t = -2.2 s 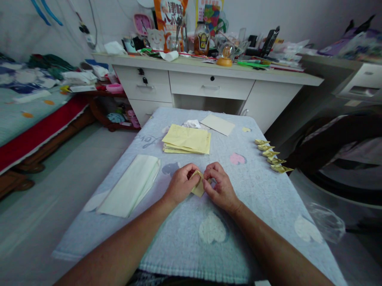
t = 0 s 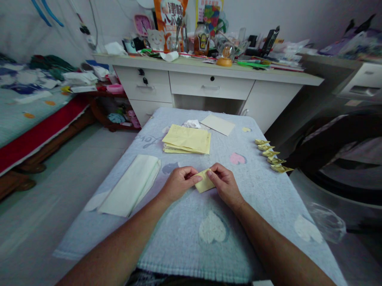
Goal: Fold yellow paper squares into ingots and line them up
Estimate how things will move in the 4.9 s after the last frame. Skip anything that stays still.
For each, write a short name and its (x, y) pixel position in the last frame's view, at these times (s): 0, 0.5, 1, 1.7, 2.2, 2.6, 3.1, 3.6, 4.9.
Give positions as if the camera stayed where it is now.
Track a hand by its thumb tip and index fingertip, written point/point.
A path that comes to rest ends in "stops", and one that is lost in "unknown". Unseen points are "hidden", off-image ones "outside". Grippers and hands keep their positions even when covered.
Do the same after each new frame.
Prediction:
small folded yellow paper: (205, 181) (206, 184) (208, 184) (207, 186) (200, 184) (196, 183) (195, 179) (201, 177) (200, 181)
left hand: (203, 178)/(198, 181) (204, 179)/(198, 184) (204, 182)/(198, 184) (205, 180)/(203, 175) (203, 174)/(201, 172) (199, 171)/(196, 173) (195, 167)/(193, 169) (203, 188)/(206, 189) (195, 185)/(202, 172)
right hand: (208, 172)/(209, 177) (207, 173)/(209, 179) (209, 172)/(211, 180) (208, 173)/(209, 181) (204, 176)/(206, 180) (203, 177)/(205, 182) (205, 176)/(208, 180) (219, 176)/(211, 175) (210, 179)/(199, 173)

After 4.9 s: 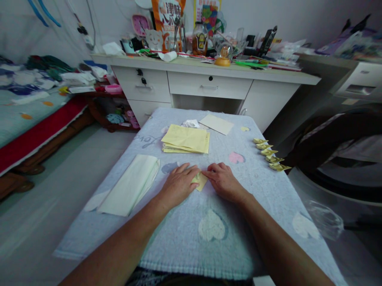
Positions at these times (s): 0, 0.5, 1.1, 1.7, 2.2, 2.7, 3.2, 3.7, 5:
left hand: (195, 184)/(201, 171) (198, 185)/(201, 174) (196, 187)/(200, 173) (194, 180)/(197, 170) (189, 175)/(187, 161) (193, 169)/(187, 157) (193, 167)/(188, 154) (191, 169)/(190, 156) (193, 182)/(194, 182)
right hand: (209, 178)/(199, 173) (211, 178)/(207, 170) (204, 176)/(206, 160) (200, 180)/(206, 159) (199, 180)/(205, 159) (199, 180)/(205, 158) (198, 180)/(208, 156) (205, 174)/(206, 161) (202, 182)/(196, 179)

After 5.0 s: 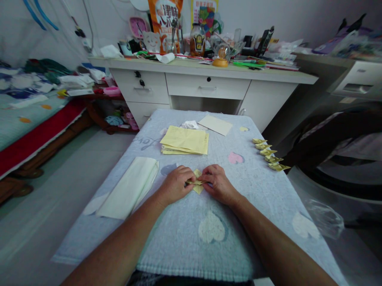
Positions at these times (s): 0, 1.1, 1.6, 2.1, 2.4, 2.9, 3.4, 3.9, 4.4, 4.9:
left hand: (192, 183)/(193, 184) (191, 180)/(192, 183) (193, 185)/(193, 187) (192, 184)/(190, 185) (192, 183)/(190, 185) (192, 180)/(190, 183) (192, 179)/(189, 181) (192, 179)/(189, 182) (188, 178)/(188, 178) (188, 181)/(187, 182)
right hand: (202, 183)/(196, 180) (209, 183)/(205, 183) (203, 189)/(199, 186) (204, 186)/(205, 186) (205, 183)/(207, 185) stops

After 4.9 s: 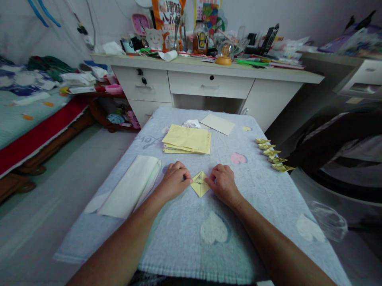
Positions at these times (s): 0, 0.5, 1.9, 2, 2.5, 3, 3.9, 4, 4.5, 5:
left hand: (190, 181)/(189, 182) (187, 178)/(189, 181) (203, 188)/(205, 188) (203, 189)/(205, 188) (202, 189)/(206, 189) (202, 190)/(205, 189) (191, 179)/(191, 175) (190, 179)/(191, 175) (197, 179)/(191, 173) (188, 178)/(190, 173)
right hand: (207, 179)/(211, 183) (207, 179)/(211, 182) (210, 182)/(210, 173) (210, 182)/(209, 172) (210, 180)/(209, 173) (214, 177)/(209, 172) (199, 180)/(198, 171) (198, 180)/(198, 170) (204, 180)/(201, 171) (212, 181)/(209, 170)

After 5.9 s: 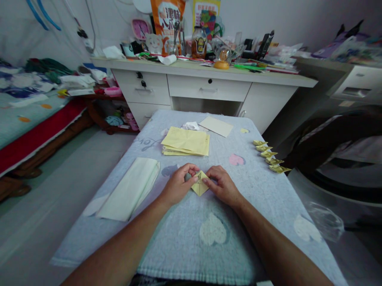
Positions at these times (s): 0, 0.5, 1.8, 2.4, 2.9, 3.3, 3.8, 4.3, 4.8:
small folded yellow paper: (200, 184) (203, 175) (201, 177) (199, 176) stops
left hand: (197, 178)/(198, 172) (195, 176)/(193, 176) (191, 180)/(195, 182) (192, 181)/(193, 183) (191, 178)/(190, 180) (190, 178)/(190, 181) (190, 177)/(189, 181) (190, 177)/(188, 180) (190, 178)/(196, 172)
right hand: (204, 179)/(205, 182) (206, 181)/(209, 164) (211, 180)/(205, 173) (208, 182)/(205, 182) (206, 176)/(206, 178) stops

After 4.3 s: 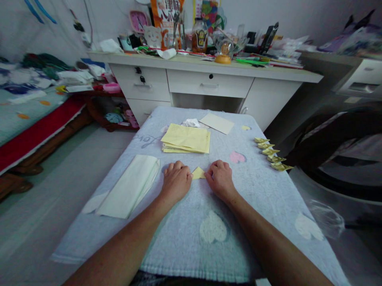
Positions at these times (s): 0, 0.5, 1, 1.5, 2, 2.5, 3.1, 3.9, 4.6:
left hand: (190, 175)/(189, 178) (190, 176)/(196, 170) (194, 176)/(199, 171) (193, 176)/(199, 172) (193, 176)/(199, 172) (187, 171)/(189, 172) (188, 177)/(188, 179) stops
right hand: (206, 173)/(208, 176) (206, 173)/(208, 175) (199, 174)/(208, 171) (205, 174)/(212, 168) (216, 172)/(214, 165) (206, 182)/(194, 178) (205, 181)/(194, 178) (204, 182)/(194, 178) (199, 186)/(191, 178)

